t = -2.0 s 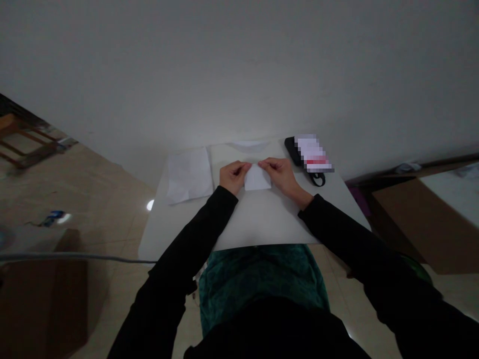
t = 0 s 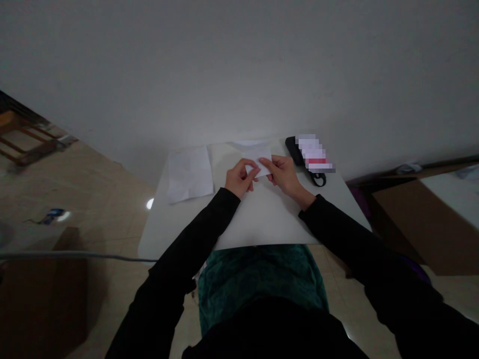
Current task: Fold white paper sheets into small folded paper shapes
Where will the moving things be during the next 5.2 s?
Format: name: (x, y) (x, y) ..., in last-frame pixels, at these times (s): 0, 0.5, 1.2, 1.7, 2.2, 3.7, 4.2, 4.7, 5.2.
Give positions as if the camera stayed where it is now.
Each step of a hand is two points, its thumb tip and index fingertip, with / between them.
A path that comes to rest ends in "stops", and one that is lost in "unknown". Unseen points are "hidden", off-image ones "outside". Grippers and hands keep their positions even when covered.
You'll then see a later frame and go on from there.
small folded white paper: (258, 165) (255, 166) (255, 176) (254, 231) stops
left hand: (260, 169)/(254, 165) (258, 167)/(246, 157) (251, 173)/(243, 173) (244, 231)/(242, 227) (250, 248)/(249, 235) (251, 223)/(245, 227) (251, 220)/(242, 227) (251, 222)/(251, 220) (257, 225)/(255, 220)
right hand: (260, 158)/(266, 172) (260, 159)/(267, 173) (257, 166)/(260, 162) (261, 227)/(257, 225) (266, 248)/(259, 235) (261, 219)/(268, 227) (262, 218)/(269, 227) (263, 219)/(269, 227) (265, 219)/(268, 223)

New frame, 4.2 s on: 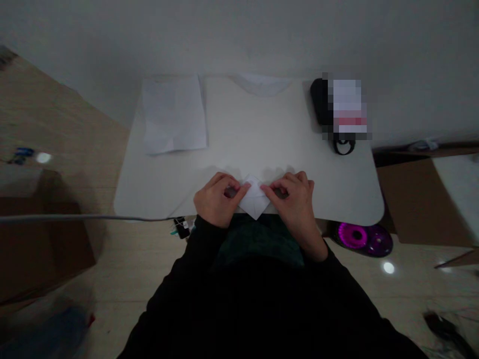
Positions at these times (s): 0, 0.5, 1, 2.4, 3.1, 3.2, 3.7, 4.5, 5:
small folded white paper: (254, 197) (254, 198) (255, 197) (252, 198) (252, 193) (252, 193) (247, 198) (241, 212) (252, 197)
left hand: (249, 184)/(238, 191) (249, 186)/(250, 184) (256, 191)/(255, 185) (246, 192)/(252, 186) (257, 215)/(262, 193) (253, 218)/(258, 193) (228, 213)/(244, 198) (241, 217)/(240, 190) (251, 187)/(241, 192)
right hand: (264, 183)/(268, 194) (264, 184)/(268, 193) (266, 185)/(269, 189) (267, 201)/(255, 194) (266, 205)/(254, 194) (265, 206)/(253, 194) (266, 208)/(254, 195) (260, 221)/(245, 217) (264, 200)/(264, 186)

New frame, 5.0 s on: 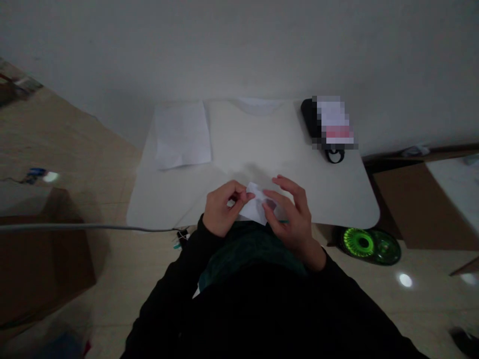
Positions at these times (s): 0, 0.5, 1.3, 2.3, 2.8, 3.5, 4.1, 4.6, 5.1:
small folded white paper: (254, 204) (254, 203) (253, 198) (254, 195) (255, 196) (256, 196) (250, 197) (257, 220) (264, 118)
left hand: (253, 195)/(244, 200) (239, 219)/(255, 204) (246, 198)/(245, 199) (244, 199)/(252, 195) (253, 199)/(250, 197) (252, 197)/(248, 199) (234, 201)/(239, 199) (235, 165)/(251, 170) (266, 101)/(259, 117)
right hand: (266, 207)/(265, 193) (264, 222)/(255, 205) (264, 199)/(266, 202) (257, 192)/(267, 199) (260, 208)/(257, 198) (270, 205)/(269, 191) (255, 213)/(254, 199) (272, 223)/(264, 222) (272, 115)/(274, 129)

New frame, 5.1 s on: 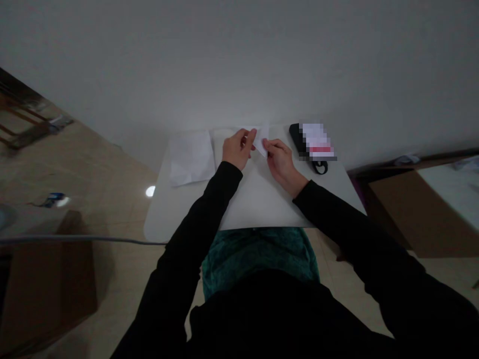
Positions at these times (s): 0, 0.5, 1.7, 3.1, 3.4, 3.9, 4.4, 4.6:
small folded white paper: (259, 141) (247, 156) (247, 154) (246, 146) (250, 149) (250, 153) stops
left hand: (259, 129)/(255, 140) (251, 151)/(240, 156) (245, 146)/(240, 148) (252, 156)/(241, 145) (250, 161)/(248, 150) (247, 159)/(252, 141) (246, 150)/(250, 144) (250, 149)/(252, 146)
right hand: (265, 139)/(268, 148) (250, 146)/(254, 149) (256, 141)/(260, 151) (249, 148)/(249, 150) (250, 154)/(250, 155) (250, 154)/(246, 151) (250, 152)/(251, 146) (250, 154)/(250, 147)

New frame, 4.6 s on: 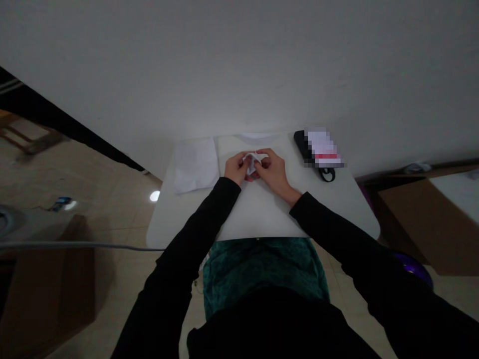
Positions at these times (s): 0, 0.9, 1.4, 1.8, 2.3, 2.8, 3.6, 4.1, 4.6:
small folded white paper: (254, 162) (250, 154) (251, 150) (255, 158) (254, 160) (253, 162) (246, 166) (251, 160) (250, 163)
left hand: (255, 157)/(256, 154) (247, 152)/(240, 153) (243, 145)/(244, 155) (254, 154)/(243, 159) (251, 157)/(245, 155) (259, 163)/(252, 156) (244, 152)/(244, 149) (251, 151)/(247, 162) (248, 152)/(245, 158)
right hand: (255, 162)/(255, 155) (259, 157)/(252, 151) (255, 160)/(250, 148) (259, 151)/(264, 155) (257, 155)/(256, 155) (258, 153)/(259, 157) (250, 159)/(252, 163) (254, 156)/(258, 166) (251, 159)/(255, 168)

